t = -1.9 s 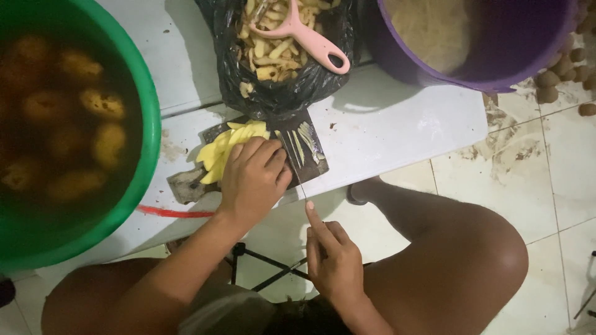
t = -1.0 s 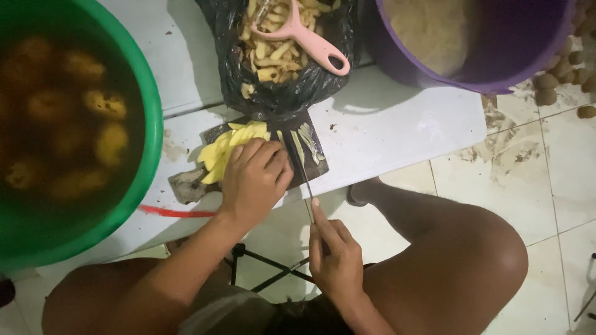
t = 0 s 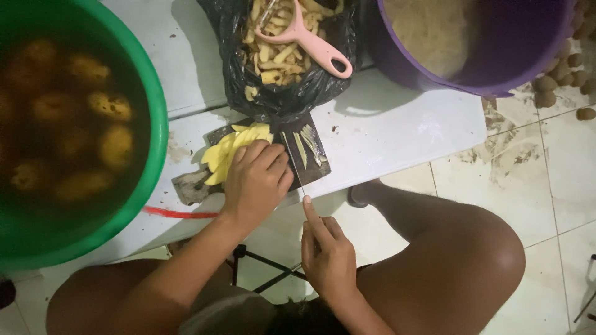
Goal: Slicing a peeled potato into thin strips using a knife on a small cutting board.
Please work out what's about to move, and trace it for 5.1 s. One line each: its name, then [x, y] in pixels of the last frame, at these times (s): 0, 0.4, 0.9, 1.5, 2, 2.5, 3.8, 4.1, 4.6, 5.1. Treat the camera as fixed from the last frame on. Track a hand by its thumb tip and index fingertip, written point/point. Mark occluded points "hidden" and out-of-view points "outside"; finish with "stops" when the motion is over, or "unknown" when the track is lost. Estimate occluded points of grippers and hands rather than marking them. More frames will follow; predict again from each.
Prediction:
right hand: [311, 229]/[309, 200] [318, 234]/[317, 207] [312, 236]/[312, 208] [309, 235]/[310, 206] [317, 238]/[316, 211] [312, 236]/[312, 209] [314, 229]/[316, 200] [310, 236]/[311, 208] [310, 235]/[310, 207] [305, 223]/[306, 194]

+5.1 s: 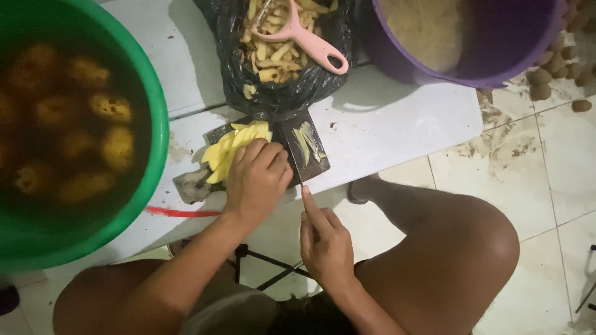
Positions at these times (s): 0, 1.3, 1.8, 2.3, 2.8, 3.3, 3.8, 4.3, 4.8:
kitchen knife with dark blade: [298, 172] [297, 182] [297, 173] [304, 183] [311, 194] [344, 193] [353, 170] [340, 169] [341, 166]
bunch of thin potato strips: [306, 142] [306, 142] [306, 142] [306, 142] [306, 142] [306, 142] [306, 142] [310, 142] [320, 137]
pile of yellow potato slices: [230, 146] [230, 147] [230, 147] [232, 149] [253, 158] [256, 158] [244, 163] stops
left hand: [281, 157]/[283, 157] [281, 158]/[283, 157] [281, 163]/[283, 164] [273, 175]/[278, 162] [268, 176]/[271, 157] [268, 177]/[267, 160] [341, 230]/[323, 170] [358, 208]/[333, 142] [371, 209]/[355, 138]
right hand: [306, 219]/[307, 190] [306, 231]/[306, 204] [307, 218]/[308, 189] [316, 224]/[313, 204] [326, 233]/[322, 210] [350, 239]/[352, 213] [365, 201]/[363, 182] [357, 197]/[352, 180] [357, 196]/[348, 185]

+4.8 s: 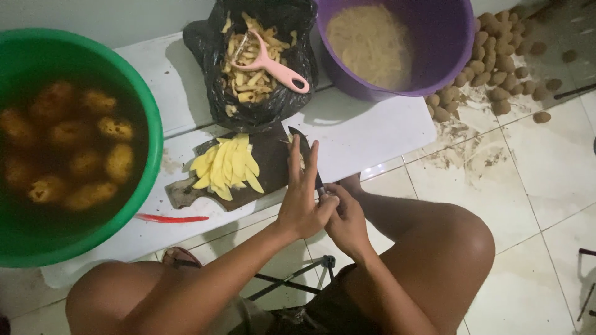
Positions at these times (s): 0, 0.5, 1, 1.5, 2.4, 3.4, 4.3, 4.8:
kitchen knife with dark blade: [312, 169] [306, 153] [330, 133] [432, 56] [426, 66] [302, 143] [269, 162] [262, 167]
bunch of thin potato strips: [295, 149] [297, 145] [317, 129] hidden hidden hidden hidden hidden
pile of yellow potato slices: [226, 166] [226, 166] [226, 166] [226, 166] [246, 162] [239, 155] [215, 161] [214, 159]
left hand: [335, 201]/[317, 142] [348, 197]/[333, 148] [383, 206]/[370, 143] outside [252, 159]/[253, 143] [240, 167]/[232, 160] [258, 173]/[264, 170] [256, 177]/[257, 178]
right hand: [326, 193]/[320, 187] [330, 197]/[314, 194] [368, 197]/[342, 189] [445, 82]/[437, 76] [437, 106]/[424, 92] [330, 167]/[317, 157] [298, 181]/[286, 177] [292, 185]/[281, 182]

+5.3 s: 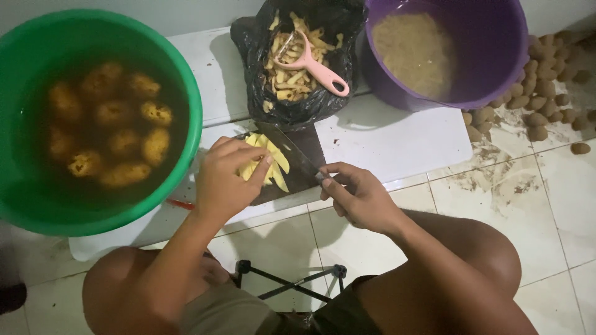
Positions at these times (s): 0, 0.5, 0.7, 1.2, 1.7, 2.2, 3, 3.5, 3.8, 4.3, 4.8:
kitchen knife with dark blade: [304, 162] [328, 149] [342, 138] [337, 147] [335, 173] [316, 176] [319, 174] [319, 174] [319, 174] [318, 172] [322, 178]
pile of yellow potato slices: [261, 158] [258, 156] [252, 157] [252, 160] [246, 156] [249, 146] stops
narrow potato piece: hidden [280, 181] [307, 156] stops
left hand: [269, 159]/[268, 156] [275, 162]/[277, 161] [292, 165]/[293, 163] [299, 165]/[295, 169] [296, 166]/[295, 160] [301, 161]/[301, 156] [302, 158]/[299, 162] [303, 160]/[300, 159] stops
right hand: [329, 181]/[317, 176] [355, 178]/[345, 163] [371, 169]/[364, 149] [368, 176]/[359, 157] [348, 208]/[346, 186] [328, 214]/[325, 190] [332, 212]/[328, 188] [330, 213]/[328, 188] [332, 210]/[329, 186] [329, 209]/[327, 184] [335, 216]/[333, 192]

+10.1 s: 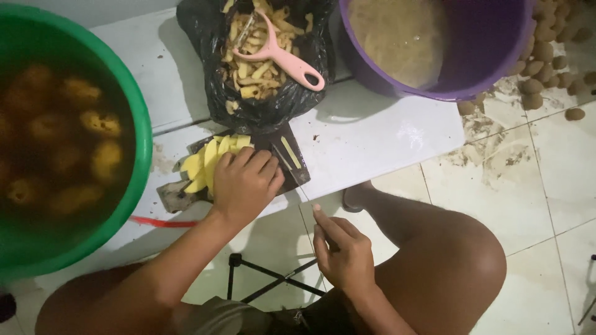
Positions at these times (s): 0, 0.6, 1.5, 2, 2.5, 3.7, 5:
left hand: [275, 161]/[273, 165] [274, 164]/[273, 163] [273, 161]/[271, 167] [269, 164]/[267, 176] [272, 163]/[268, 175] [271, 162]/[271, 168] [271, 161]/[272, 167]

